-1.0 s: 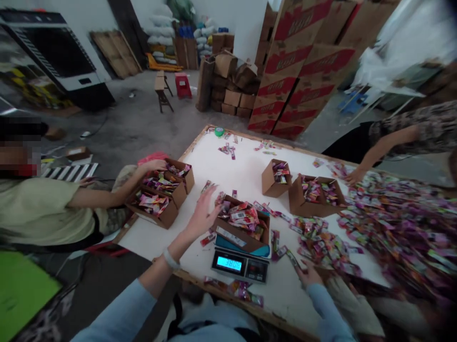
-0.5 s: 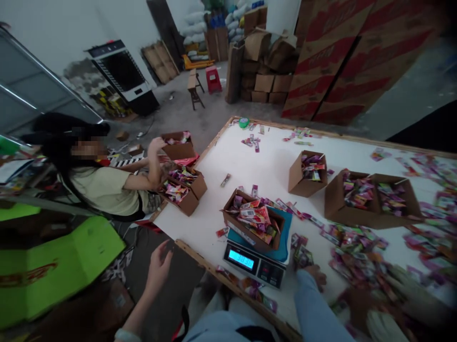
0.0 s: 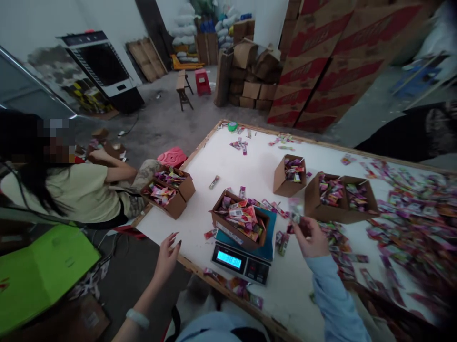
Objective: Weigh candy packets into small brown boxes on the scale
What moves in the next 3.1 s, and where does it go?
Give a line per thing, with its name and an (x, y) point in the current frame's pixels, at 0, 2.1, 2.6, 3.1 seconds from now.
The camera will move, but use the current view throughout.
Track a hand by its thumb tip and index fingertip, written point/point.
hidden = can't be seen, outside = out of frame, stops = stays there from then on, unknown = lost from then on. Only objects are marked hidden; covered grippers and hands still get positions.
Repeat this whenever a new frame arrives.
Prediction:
purple candy packet: hidden (276, 198) (263, 194) hidden
left hand: (180, 242)/(177, 234) (161, 253)/(161, 250) (166, 246)/(167, 241) (171, 244)/(171, 241)

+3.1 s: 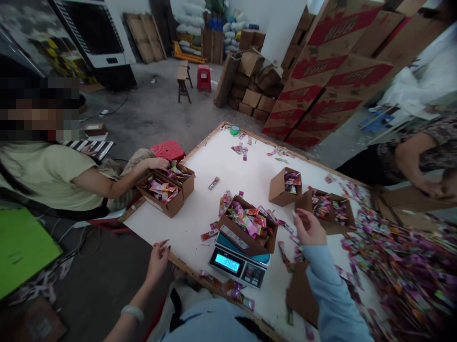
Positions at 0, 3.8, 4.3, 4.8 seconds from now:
left hand: (172, 245)/(170, 241) (208, 215)/(211, 217) (160, 259)/(164, 258) (185, 251)/(188, 251)
right hand: (293, 215)/(295, 209) (294, 239)/(292, 242) unknown

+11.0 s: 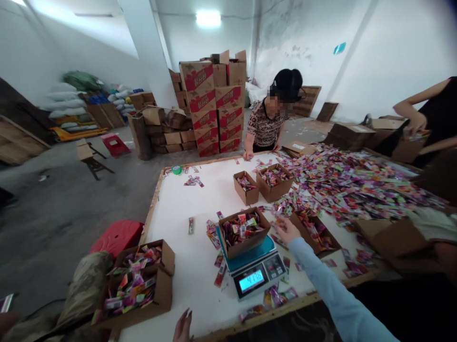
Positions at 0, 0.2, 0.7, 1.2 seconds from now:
right hand: (273, 226)/(275, 219) (266, 218)/(265, 213) (239, 227)/(234, 221) (254, 226)/(245, 217)

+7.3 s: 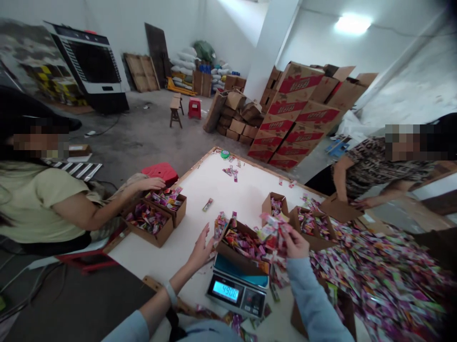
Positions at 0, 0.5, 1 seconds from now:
left hand: (214, 238)/(208, 225) (199, 241)/(193, 231) (198, 244)/(190, 236)

